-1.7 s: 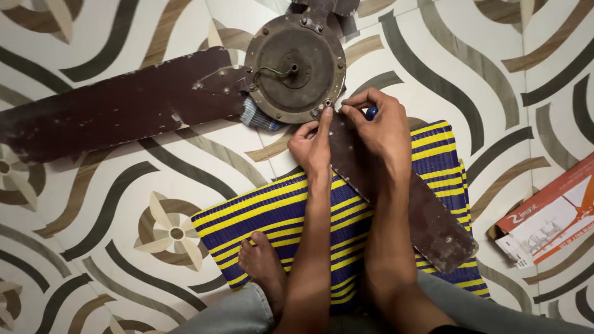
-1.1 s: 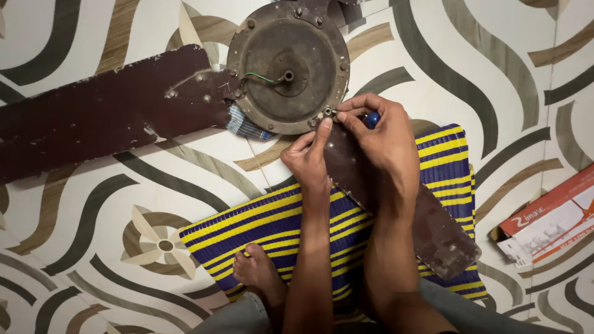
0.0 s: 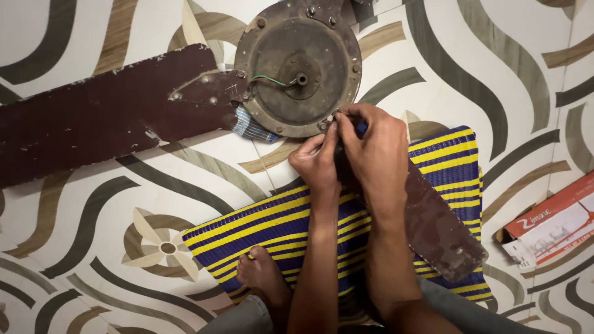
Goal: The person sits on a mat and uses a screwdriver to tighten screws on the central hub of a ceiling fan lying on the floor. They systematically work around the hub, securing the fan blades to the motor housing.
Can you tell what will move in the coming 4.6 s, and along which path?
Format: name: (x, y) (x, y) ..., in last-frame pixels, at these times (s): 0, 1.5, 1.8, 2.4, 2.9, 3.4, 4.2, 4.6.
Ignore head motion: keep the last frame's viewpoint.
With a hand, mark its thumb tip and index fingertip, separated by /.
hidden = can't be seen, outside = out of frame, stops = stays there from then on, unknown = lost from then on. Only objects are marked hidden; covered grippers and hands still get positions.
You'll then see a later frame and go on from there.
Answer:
blue-handled screwdriver: (361, 127) (362, 128) (368, 141) (373, 122) (444, 39) outside outside outside
left hand: (333, 127)/(334, 127) (334, 116)/(335, 119) (334, 138)/(332, 130) (312, 162)/(312, 146) (245, 120)/(259, 131) (317, 61)/(290, 35) (341, 17)/(311, 3) (326, 18)/(313, 9)
right hand: (340, 114)/(347, 108) (347, 122)/(355, 114) (349, 136)/(361, 121) (339, 133)/(343, 99) (451, 31)/(520, 10) outside outside outside

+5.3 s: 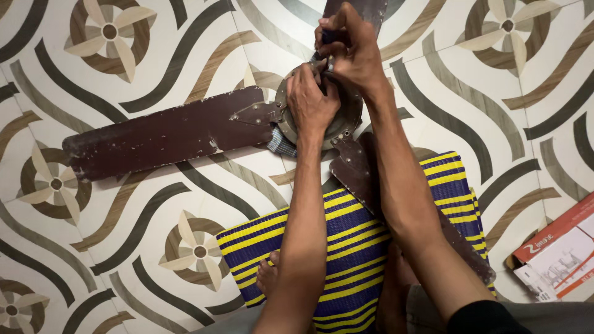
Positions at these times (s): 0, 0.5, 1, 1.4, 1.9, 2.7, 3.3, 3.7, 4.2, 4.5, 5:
blue-handled screwdriver: (329, 39) (331, 35) (324, 39) (320, 42) (324, 45) (405, 63) (365, 131) (363, 128) (376, 128) stops
left hand: (327, 76)/(317, 69) (323, 81)/(317, 71) (322, 84)/(315, 69) (322, 83)/(313, 69) (323, 82)/(318, 69) (313, 78)/(320, 77) (341, 128)/(342, 118) (338, 136)/(336, 130) (340, 143)/(312, 152) (344, 139)/(340, 151) (345, 135)/(346, 148)
right hand: (338, 40)/(335, 27) (331, 35)/(335, 28) (334, 46)/(331, 36) (339, 54)/(327, 38) (334, 49)/(322, 34) (396, 68)/(405, 48) (342, 135)/(344, 125) (342, 137)/(343, 128) (359, 133)/(364, 125) (357, 130)/(363, 123) (357, 123)/(361, 118)

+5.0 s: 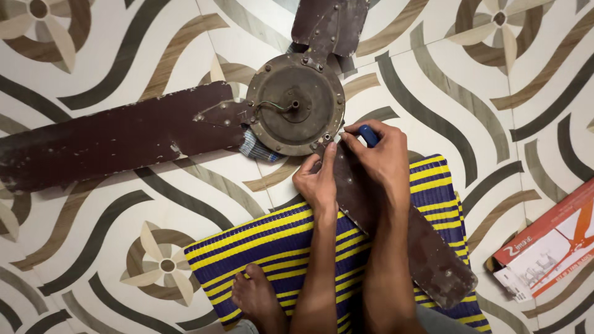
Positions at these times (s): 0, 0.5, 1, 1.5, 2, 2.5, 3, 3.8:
blue-handled screwdriver: (368, 135) (364, 135) (359, 136) (382, 133) (380, 137) (377, 136) stops
left hand: (331, 144)/(332, 157) (331, 146)/(332, 148) (329, 143)/(328, 156) (320, 149)/(312, 136) (322, 148)/(314, 142) (323, 150)/(316, 144) (323, 148)/(317, 142) (332, 145)/(328, 158)
right hand: (347, 134)/(350, 127) (344, 132)/(346, 122) (342, 131)/(345, 123) (370, 129)/(374, 121) (366, 132)/(370, 126) (364, 135)/(367, 130) (363, 133)/(366, 129) (359, 134)/(364, 129)

